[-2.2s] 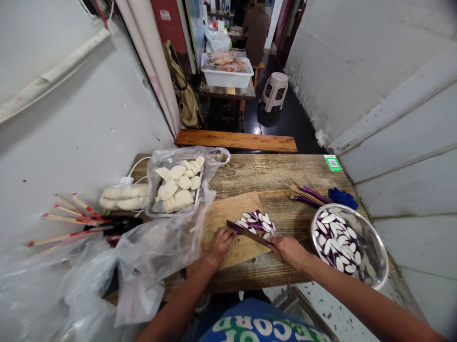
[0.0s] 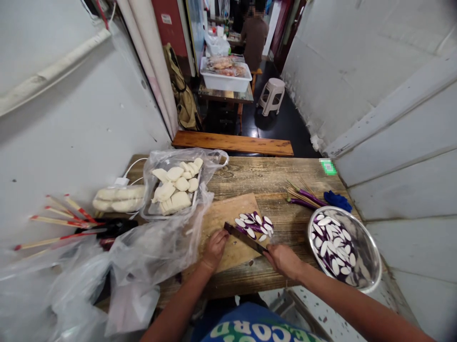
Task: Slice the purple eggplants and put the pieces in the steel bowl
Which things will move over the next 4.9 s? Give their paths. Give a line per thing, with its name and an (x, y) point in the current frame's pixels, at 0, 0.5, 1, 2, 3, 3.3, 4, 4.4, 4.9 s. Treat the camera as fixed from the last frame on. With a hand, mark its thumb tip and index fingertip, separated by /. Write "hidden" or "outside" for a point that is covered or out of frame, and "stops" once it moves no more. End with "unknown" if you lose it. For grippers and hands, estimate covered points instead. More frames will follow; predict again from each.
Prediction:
dark cleaver with wooden handle: (246, 238) (248, 231) (259, 236) (264, 261) (297, 261) (299, 255) (279, 237) (255, 233) (291, 243)
small pile of eggplant slices: (256, 226) (256, 226) (263, 225) (260, 224) (259, 225) (256, 231) (256, 222) (250, 222) (285, 225)
left hand: (226, 240)/(230, 237) (216, 245)/(220, 237) (195, 248)/(198, 237) (246, 224)/(258, 218) (273, 225)/(274, 226) (269, 228)/(272, 231) (257, 232)/(258, 212) (258, 227)/(254, 211) (294, 232)/(294, 215)
right hand: (266, 253)/(270, 258) (266, 250)/(267, 251) (282, 257)/(284, 254) (292, 276)/(288, 271) (318, 301)/(314, 301) (310, 284)/(308, 290) (283, 254)/(279, 260) (256, 248)/(253, 252) (292, 261)/(287, 264)

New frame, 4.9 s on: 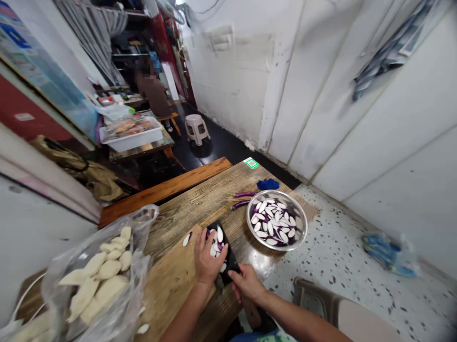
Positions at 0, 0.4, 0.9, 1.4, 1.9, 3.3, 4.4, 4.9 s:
dark cleaver with wooden handle: (226, 256) (284, 222) (289, 216) (301, 215) (302, 220) hidden (256, 240) (234, 238)
small pile of eggplant slices: (216, 244) (274, 212) (270, 214) hidden hidden hidden hidden hidden
single oval eggplant slice: (187, 238) (187, 238) (187, 238) (190, 236) (257, 214) hidden hidden hidden
long curved purple eggplant: (244, 195) (244, 195) (244, 195) (244, 195) (244, 195) (270, 174) (165, 292) (151, 271)
left hand: (223, 245)/(215, 232) (279, 212)/(274, 204) (286, 227)/(288, 219) (189, 241)/(189, 236) (250, 219)/(252, 213) (250, 186)/(253, 179) (153, 332)/(158, 317) (140, 320)/(138, 299)
right hand: (228, 272)/(231, 277) (289, 235)/(291, 242) (301, 230)/(303, 239) (306, 235)/(309, 246) (309, 237)/(310, 247) unknown

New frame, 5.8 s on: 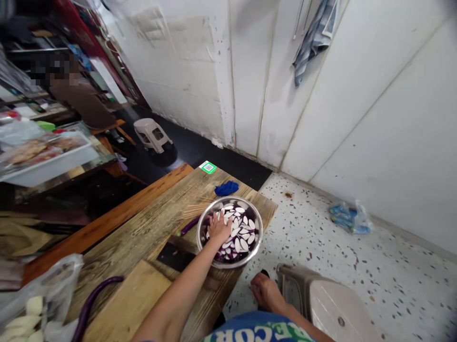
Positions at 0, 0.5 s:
left hand: (233, 220)/(224, 212) (242, 223)/(239, 212)
right hand: (255, 287)/(251, 286) (294, 252)/(292, 258)

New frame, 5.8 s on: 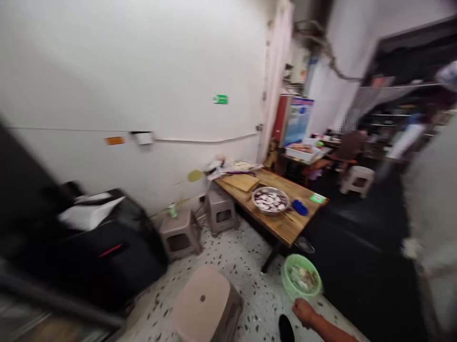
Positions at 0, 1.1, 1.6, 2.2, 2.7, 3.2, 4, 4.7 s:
thin bamboo skewer: hidden hidden hidden (294, 189) (305, 186) (303, 195) (287, 194) (285, 195)

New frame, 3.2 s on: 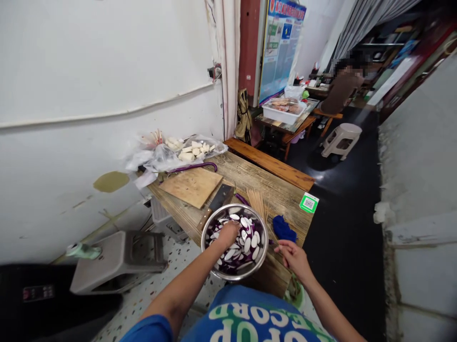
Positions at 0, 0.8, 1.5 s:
thin bamboo skewer: (281, 249) (252, 254) (248, 256)
right hand: (280, 245)/(279, 243) (259, 259)/(254, 255) (254, 262)/(248, 258)

